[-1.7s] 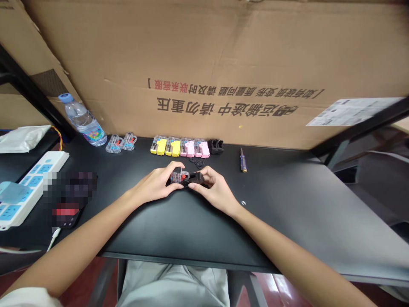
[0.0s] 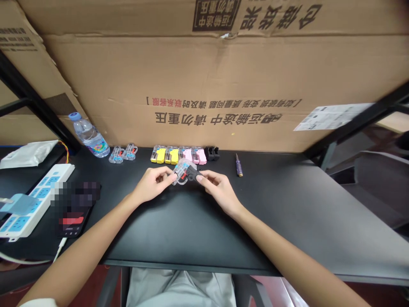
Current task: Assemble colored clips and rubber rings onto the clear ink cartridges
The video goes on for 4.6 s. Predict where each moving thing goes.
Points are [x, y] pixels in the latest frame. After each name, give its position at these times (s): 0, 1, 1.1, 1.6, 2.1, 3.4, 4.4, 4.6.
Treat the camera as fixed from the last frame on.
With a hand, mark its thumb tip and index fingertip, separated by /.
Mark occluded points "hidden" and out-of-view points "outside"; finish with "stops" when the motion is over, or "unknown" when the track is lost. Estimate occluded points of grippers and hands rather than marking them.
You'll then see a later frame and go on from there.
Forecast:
clear ink cartridge: [181, 172] [180, 173] [181, 171] [180, 167] [178, 174] [194, 155] [189, 152] [189, 152]
black plastic clip: [193, 174] [193, 173] [195, 172] [195, 172] [188, 178] [199, 156] [196, 153] [196, 153]
left hand: [178, 177]/[174, 183] [181, 183]/[173, 187] [179, 181]/[173, 185] [176, 176]/[172, 180] [183, 188]/[175, 191] [180, 182]/[176, 185] [152, 164]/[154, 159] [143, 163]/[138, 152]
right hand: [195, 176]/[192, 179] [196, 174]/[196, 183] [201, 170]/[200, 180] [198, 175]/[198, 181] [188, 185]/[189, 189] [201, 166]/[198, 156] [202, 165]/[200, 164] [207, 165]/[204, 163]

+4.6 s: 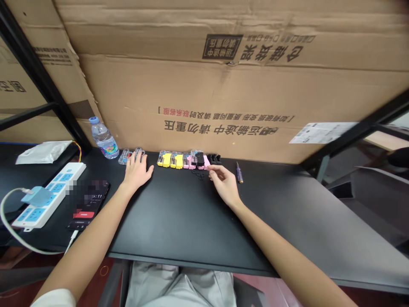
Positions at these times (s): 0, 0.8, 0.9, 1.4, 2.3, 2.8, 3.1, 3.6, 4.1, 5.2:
clear ink cartridge: [139, 154] [170, 187] [173, 186] [177, 188] stops
black plastic clip: [218, 159] [226, 169] [226, 168] [199, 171] [189, 187] stops
left hand: [150, 165]/[146, 155] [172, 178]/[171, 182] [173, 180]/[173, 184] [194, 191]/[191, 168] [188, 199]/[190, 180] [186, 197]/[187, 178] [187, 198]/[189, 179] [189, 201]/[193, 181] [189, 201]/[193, 182] [185, 197]/[189, 177]
right hand: [211, 170]/[208, 168] [222, 171]/[222, 167] [224, 170]/[226, 168] [203, 175]/[205, 170] [203, 181]/[197, 176] [200, 186]/[193, 186] [196, 183]/[195, 182] [191, 186]/[191, 186] [192, 184]/[196, 180] [194, 187]/[192, 185]

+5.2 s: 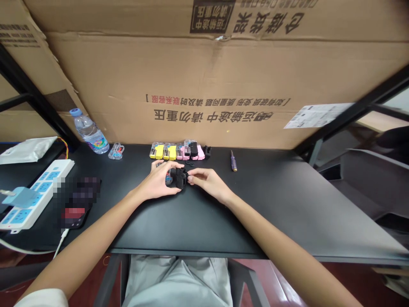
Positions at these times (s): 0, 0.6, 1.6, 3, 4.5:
clear ink cartridge: [169, 180] hidden hidden [165, 173] [175, 176]
black plastic clip: [180, 178] [180, 179] [179, 179] [188, 170] [191, 178]
left hand: [178, 188]/[182, 169] [178, 189]/[184, 170] [177, 189]/[185, 170] [167, 179]/[165, 161] [178, 187]/[178, 168]
right hand: [186, 178]/[185, 176] [189, 174]/[186, 171] [186, 178]/[186, 174] [186, 176]/[188, 171] [182, 184]/[191, 182]

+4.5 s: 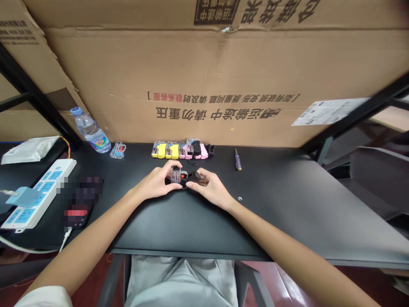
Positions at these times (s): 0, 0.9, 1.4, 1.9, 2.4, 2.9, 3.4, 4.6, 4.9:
clear ink cartridge: [178, 176] [188, 179] [181, 161] [180, 159] [177, 167] [175, 160] [176, 153] [175, 149] [175, 149]
black plastic clip: [194, 178] [192, 171] [191, 164] [193, 163] [185, 169] [183, 164] [183, 154] stops
black plastic clip: [210, 150] [210, 150] [210, 150] [210, 150] [210, 150] [210, 150] [210, 150] [213, 154] [221, 150]
left hand: [181, 187]/[181, 168] [181, 177]/[183, 170] [179, 169]/[176, 175] [176, 166]/[175, 168] [182, 176]/[174, 179] [179, 167]/[171, 175] [178, 173]/[180, 161] [141, 160]/[138, 155] [150, 165]/[150, 161]
right hand: [186, 184]/[195, 182] [196, 168]/[187, 179] [196, 169]/[194, 169] [200, 164]/[194, 166] [188, 176]/[186, 178] [184, 169]/[187, 175] [187, 155]/[188, 161] [212, 157]/[210, 150] [219, 152]/[218, 148]

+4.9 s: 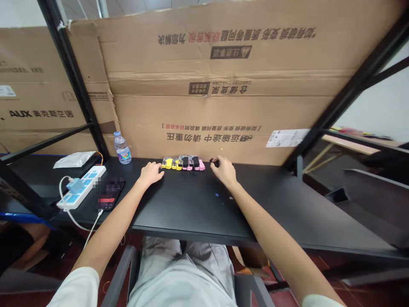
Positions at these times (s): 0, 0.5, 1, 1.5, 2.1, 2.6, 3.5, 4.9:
black plastic clip: [215, 163] [181, 173] [179, 174] [175, 175] [177, 175] [181, 180] stops
left hand: [162, 172]/[162, 169] [175, 174]/[180, 167] [183, 183]/[183, 166] [178, 182]/[178, 167] [180, 183]/[180, 168] [183, 189]/[186, 173] stops
right hand: [213, 164]/[213, 162] [185, 177]/[184, 172] [183, 174]/[186, 169] [194, 176]/[189, 173] [190, 178]/[185, 175] [191, 180]/[185, 178] [190, 176]/[185, 173] [184, 175]/[186, 170]

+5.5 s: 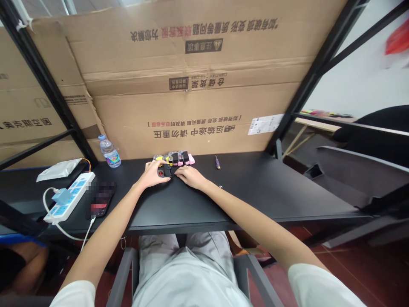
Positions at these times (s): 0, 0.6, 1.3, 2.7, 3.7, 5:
black plastic clip: [167, 171] [169, 173] [171, 174] [171, 174] [177, 171] [178, 172]
left hand: [169, 179]/[167, 165] [170, 182]/[172, 167] [172, 183]/[174, 167] [176, 184]/[175, 166] [171, 179]/[166, 163] [171, 180]/[170, 165]
right hand: [177, 175]/[173, 175] [176, 171]/[174, 169] [174, 172]/[175, 170] [174, 173]/[172, 166] [177, 164]/[176, 164] [175, 172]/[173, 169]

